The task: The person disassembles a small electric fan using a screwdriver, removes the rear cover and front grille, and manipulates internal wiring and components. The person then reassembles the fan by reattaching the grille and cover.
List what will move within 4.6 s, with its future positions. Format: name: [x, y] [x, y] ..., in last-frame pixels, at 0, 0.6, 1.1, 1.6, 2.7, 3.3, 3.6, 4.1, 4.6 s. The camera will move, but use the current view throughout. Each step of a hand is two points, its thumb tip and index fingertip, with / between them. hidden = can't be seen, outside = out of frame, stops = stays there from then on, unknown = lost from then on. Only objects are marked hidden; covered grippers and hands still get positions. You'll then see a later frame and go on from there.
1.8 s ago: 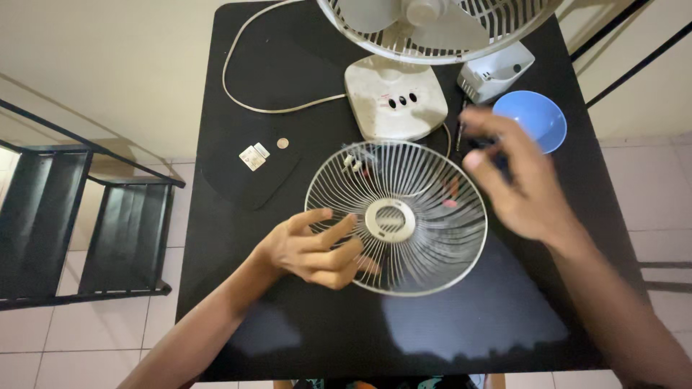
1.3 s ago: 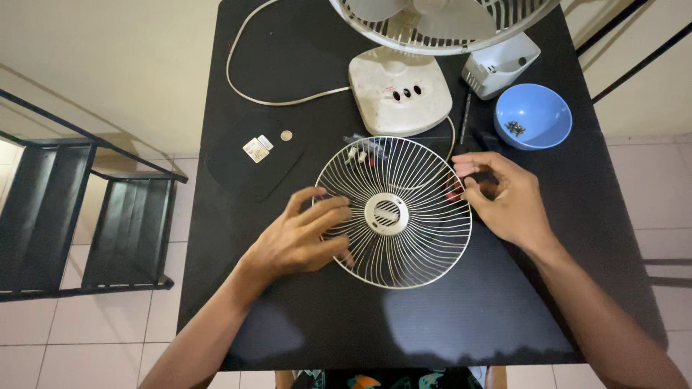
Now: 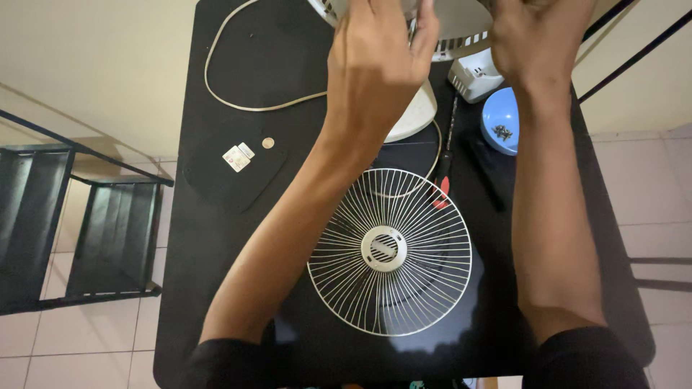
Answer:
white electric table fan: [432, 43] [410, 46] [417, 52] [423, 47] [418, 50] [409, 56] [407, 66] [378, 85] [371, 65]
left hand: [429, 0]/outside [400, 20]/outside [400, 26]/outside [404, 17]/outside outside/[382, 6] [362, 13]/outside [352, 46]/[333, 14] [337, 113]/[315, 58] [357, 103]/[318, 49]
right hand: outside [494, 5]/outside [484, 15]/outside outside [477, 1]/outside [462, 53]/outside [416, 127]/[467, 25] [425, 137]/[447, 124] [437, 108]/[465, 82]

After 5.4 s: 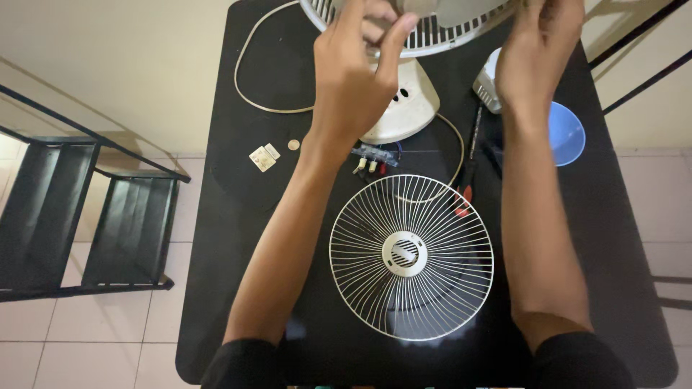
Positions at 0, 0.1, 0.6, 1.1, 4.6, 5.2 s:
white electric table fan: [413, 49] [411, 49] [393, 54] [387, 54] [374, 105] [374, 105]
left hand: [411, 20]/[391, 10] [391, 35]/[366, 14] [381, 54]/[302, 42] [369, 42]/[359, 8] unknown
right hand: outside outside [392, 22]/outside [395, 29]/outside [439, 118]/[465, 84] [475, 169]/[466, 182]

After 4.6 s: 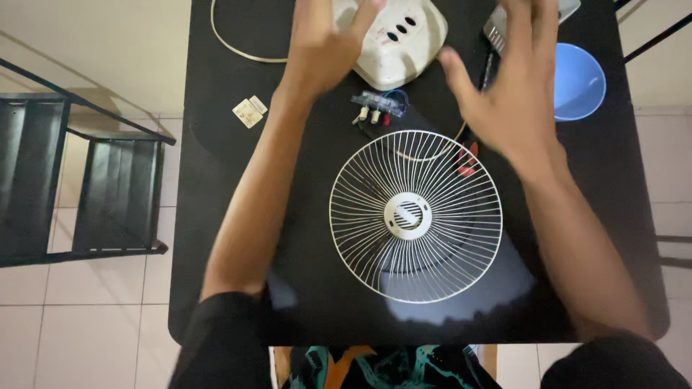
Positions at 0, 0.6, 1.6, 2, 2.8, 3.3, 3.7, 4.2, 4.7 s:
round white wire fan grille: [412, 216] [411, 214] [412, 181] stops
white electric table fan: [395, 32] [395, 32] [380, 1] outside outside outside outside outside outside
screwdriver with red and black handle: [469, 151] [472, 126] hidden hidden hidden hidden [483, 130] stops
right hand: [453, 62]/[486, 19] [486, 125]/[474, 140] [405, 67]/[424, 9] [393, 67]/[414, 13] [396, 75]/[410, 19] [403, 77]/[416, 19] [441, 68]/[450, 36] outside outside

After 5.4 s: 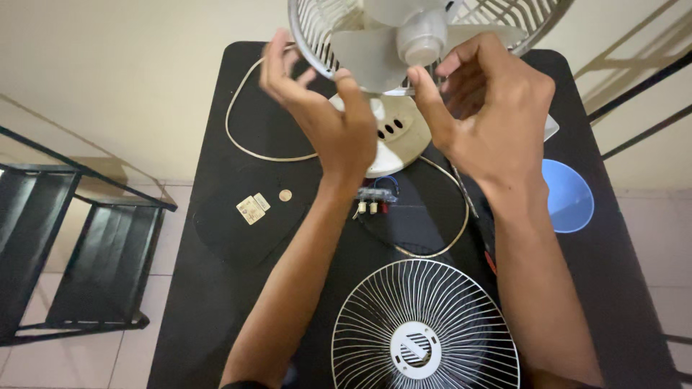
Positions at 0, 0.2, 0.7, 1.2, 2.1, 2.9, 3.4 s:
white electric table fan: [405, 78] [408, 77] [407, 76] [427, 76] [415, 79] [410, 54] [415, 55]
left hand: [342, 74]/[285, 40] [359, 69]/[345, 39] [373, 45]/[371, 36] [403, 50]/[409, 6] [356, 36]/[375, 3] [407, 68]/outside [429, 79]/[401, 9]
right hand: [417, 76]/[448, 77] [408, 76]/[441, 84] [420, 68]/[448, 92] [471, 40]/[469, 89] [484, 19]/[483, 68] [530, 21]/[491, 6] [552, 28]/[525, 22]

